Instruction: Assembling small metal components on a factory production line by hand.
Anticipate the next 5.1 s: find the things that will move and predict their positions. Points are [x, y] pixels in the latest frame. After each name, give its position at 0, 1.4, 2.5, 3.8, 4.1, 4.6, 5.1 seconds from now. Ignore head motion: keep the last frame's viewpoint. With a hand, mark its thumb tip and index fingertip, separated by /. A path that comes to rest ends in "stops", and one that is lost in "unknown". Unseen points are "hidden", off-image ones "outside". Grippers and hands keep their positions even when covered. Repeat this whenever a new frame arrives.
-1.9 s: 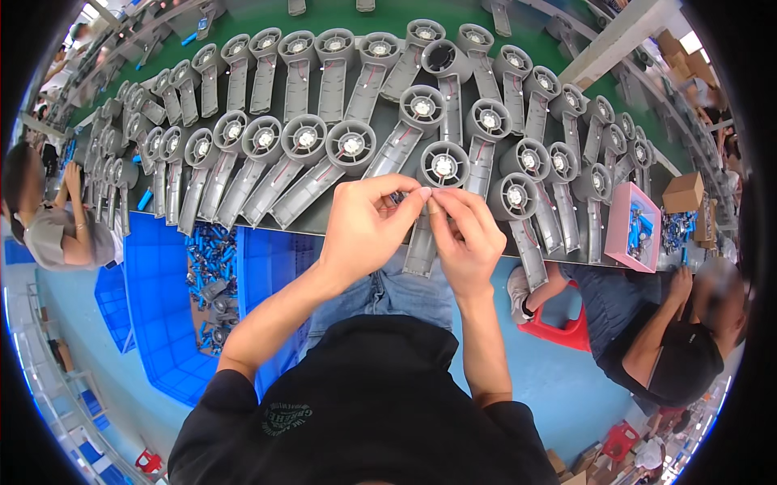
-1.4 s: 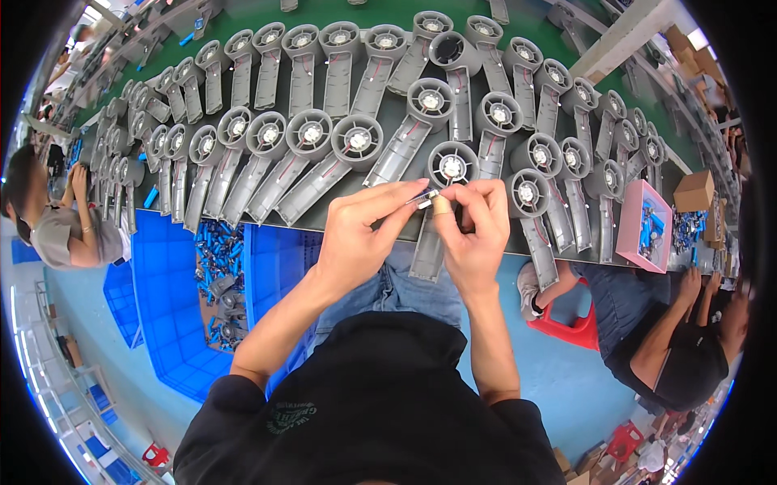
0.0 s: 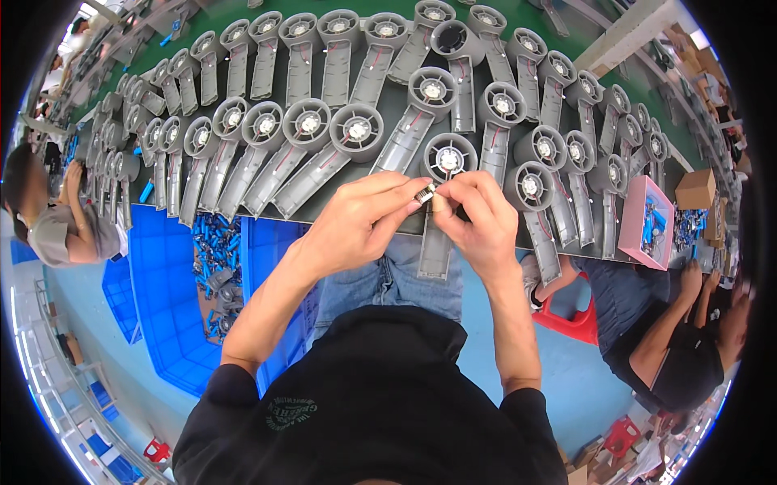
gray handheld fan housing: [444, 192] outside [232, 2] stops
gray handheld fan housing: hidden outside [314, 50] [443, 183] stops
blue battery with circuit board: [424, 195] outside [208, 18] stops
blue battery with circuit board: hidden hidden hidden [413, 168] [342, 211] [406, 187] [421, 186]
left hand: [410, 208]/[426, 183] outside [301, 49]/outside [429, 186]/[442, 151] [423, 230]/[444, 216] [431, 190]/[436, 177] [416, 197]/[421, 165]
right hand: [441, 195]/[446, 189] outside [678, 187]/[675, 206] [474, 205]/[478, 179] [477, 222]/[479, 205] [439, 193]/[447, 180] [435, 189]/[442, 179]

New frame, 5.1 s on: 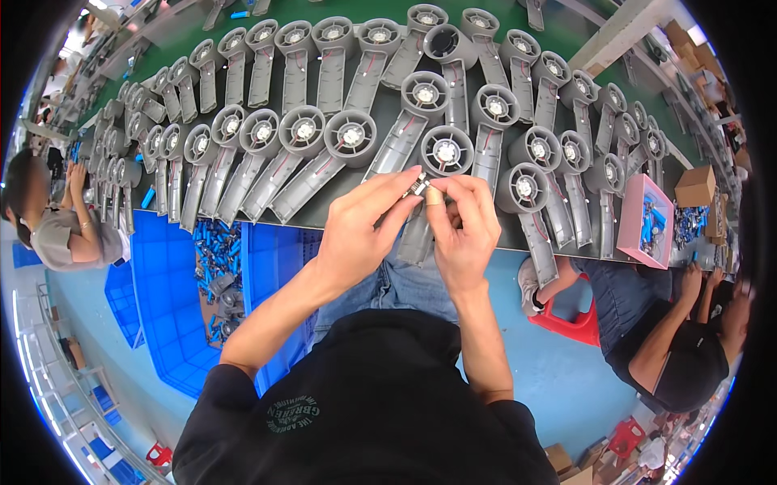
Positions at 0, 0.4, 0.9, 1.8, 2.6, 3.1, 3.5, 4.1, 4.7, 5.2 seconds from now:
gray handheld fan housing: [437, 182] [437, 182] [437, 182] [439, 185] outside outside stops
gray handheld fan housing: outside outside outside outside outside [182, 22] [216, 37] [446, 197] [436, 179] [436, 179]
blue battery with circuit board: [416, 189] [413, 199] [412, 204] [408, 197] outside stops
blue battery with circuit board: hidden hidden hidden hidden hidden hidden hidden [640, 207] [600, 199] hidden
left hand: [410, 200]/[415, 168] [403, 202]/[420, 171] [400, 205]/[421, 173] [402, 196]/[420, 168] outside [181, 29]/[172, 21] unknown
right hand: [430, 192]/[437, 182] [433, 190]/[438, 181] [429, 189]/[439, 181] [440, 255]/[444, 258] [446, 1]/[465, 16] [483, 8]/[496, 9] [679, 175]/[678, 191] [641, 205]/[648, 207] [592, 216]/[617, 190] [461, 230]/[465, 219]

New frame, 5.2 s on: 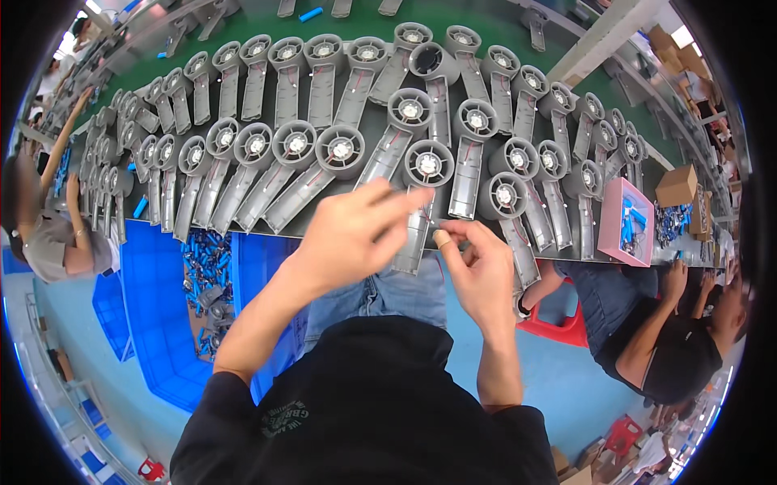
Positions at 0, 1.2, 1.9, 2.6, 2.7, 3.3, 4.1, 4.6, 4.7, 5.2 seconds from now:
gray handheld fan housing: [422, 194] [422, 194] [422, 194] [422, 194] [422, 194] [422, 194] outside outside outside outside
gray handheld fan housing: [251, 3] [251, 3] [251, 3] [251, 3] [251, 3] [251, 3] [251, 3] [251, 3] [251, 3] [155, 29]
gray handheld fan housing: outside outside outside outside outside outside outside outside outside [204, 20]
blue battery with circuit board: hidden [388, 200] [405, 199] [398, 204] [399, 204] [399, 210] [368, 27] outside stops
left hand: [399, 221]/[416, 189] [402, 197]/[400, 188] [392, 211]/[401, 184] [389, 216]/[399, 192] [388, 216]/[400, 192] [382, 222]/[402, 197] outside outside [177, 24]/[170, 27] [152, 61]/[145, 56]
right hand: [444, 237]/[447, 226] [407, 203]/[415, 193] [414, 200]/[418, 191] [410, 208]/[415, 198] [409, 207]/[416, 198] [410, 209]/[417, 202] [420, 31]/[437, 53] [371, 8]/[389, 16] outside [191, 34]/[204, 26]

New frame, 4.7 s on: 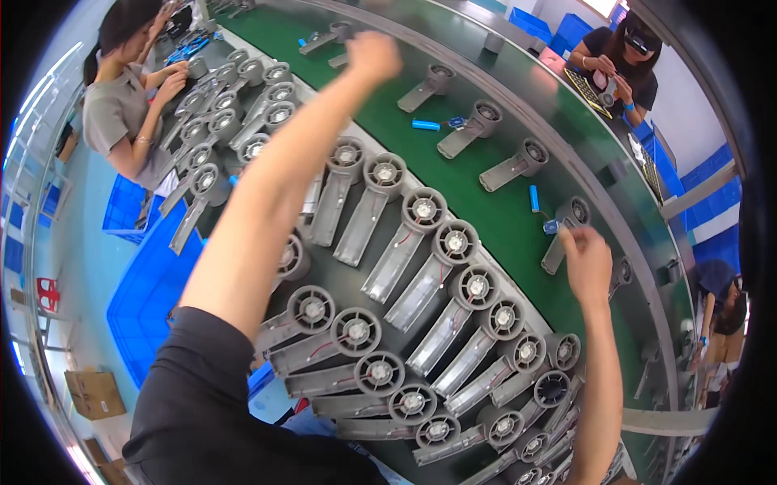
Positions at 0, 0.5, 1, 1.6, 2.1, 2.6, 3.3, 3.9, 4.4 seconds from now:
gray handheld fan housing: [341, 59] [373, 47] [107, 200] [220, 324] hidden hidden hidden hidden hidden
gray handheld fan housing: [426, 86] [422, 81] [587, 182] outside [449, 465] stops
left hand: [395, 58]/[387, 51] [343, 63]/[340, 49] [131, 245]/[116, 224] [201, 311]/[193, 306] [329, 427]/[340, 422] [423, 476]/[445, 472] outside [411, 484]/[432, 480] [427, 470]/[436, 472]
right hand: [561, 228]/[569, 240] [400, 87]/[417, 90] [623, 294]/[613, 256] outside outside/[435, 474] outside outside outside [435, 470]/[444, 465]

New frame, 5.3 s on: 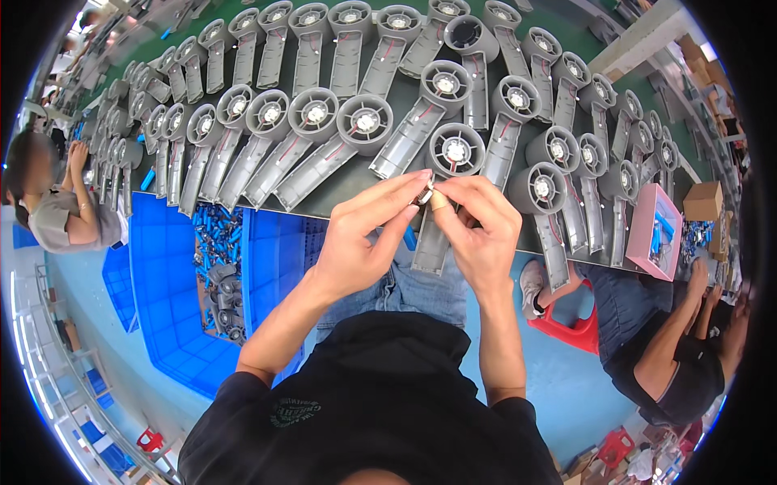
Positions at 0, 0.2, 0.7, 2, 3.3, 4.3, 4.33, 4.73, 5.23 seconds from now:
gray handheld fan housing: [447, 182] [447, 182] [447, 182] [490, 61] outside hidden hidden hidden hidden
gray handheld fan housing: hidden hidden hidden [140, 10] [169, 3] [456, 176] stops
blue battery with circuit board: [419, 204] [417, 205] [417, 207] [414, 167] outside hidden hidden hidden hidden
blue battery with circuit board: hidden hidden hidden hidden hidden [678, 222] [683, 221] [651, 185] [499, 171]
left hand: [412, 210]/[424, 177] [408, 208]/[421, 177] [406, 206]/[424, 178] [402, 46]/[425, 27] [152, 21]/[151, 15] [419, 256]/[431, 220] [417, 257]/[428, 220] [507, 239]/[521, 192] [431, 173]/[441, 159]
right hand: [436, 197]/[439, 187] [434, 195]/[439, 185] [437, 197]/[443, 191] [502, 153]/[513, 171] outside [675, 231]/[680, 228] [678, 228]/[684, 228] [650, 180]/[653, 177] [493, 174]/[491, 179]

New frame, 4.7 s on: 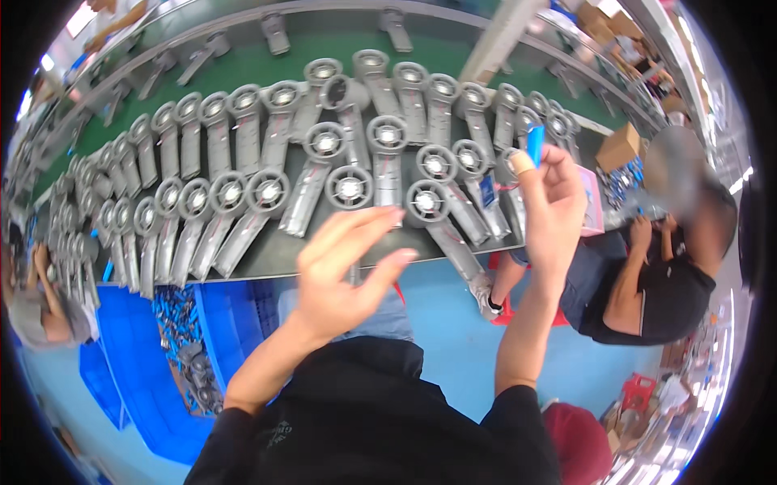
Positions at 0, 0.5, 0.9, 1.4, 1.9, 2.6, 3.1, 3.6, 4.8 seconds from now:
gray handheld fan housing: [350, 204] [350, 204] [350, 204] [350, 204] [350, 204] [350, 204] [350, 204] [350, 204] [245, 39]
blue battery with circuit board: [522, 160] [371, 203] [346, 221] [323, 238] [324, 230] [336, 224] [337, 222] [335, 228] [213, 68]
left hand: [395, 253]/[392, 213] [318, 221]/[323, 208] [319, 247]/[320, 234] [343, 232]/[343, 224] [327, 239]/[320, 207] [328, 241]/[332, 212] [323, 243]/[328, 209] [321, 241]/[332, 215] [217, 40]/[223, 37]
right hand: [518, 158]/[523, 153] [368, 207]/[371, 210] [383, 244]/[381, 235] [353, 236]/[357, 222] [348, 224]/[350, 213] [348, 226]/[350, 217] [347, 223]/[350, 216] [345, 227]/[350, 220] [253, 43]/[274, 47]

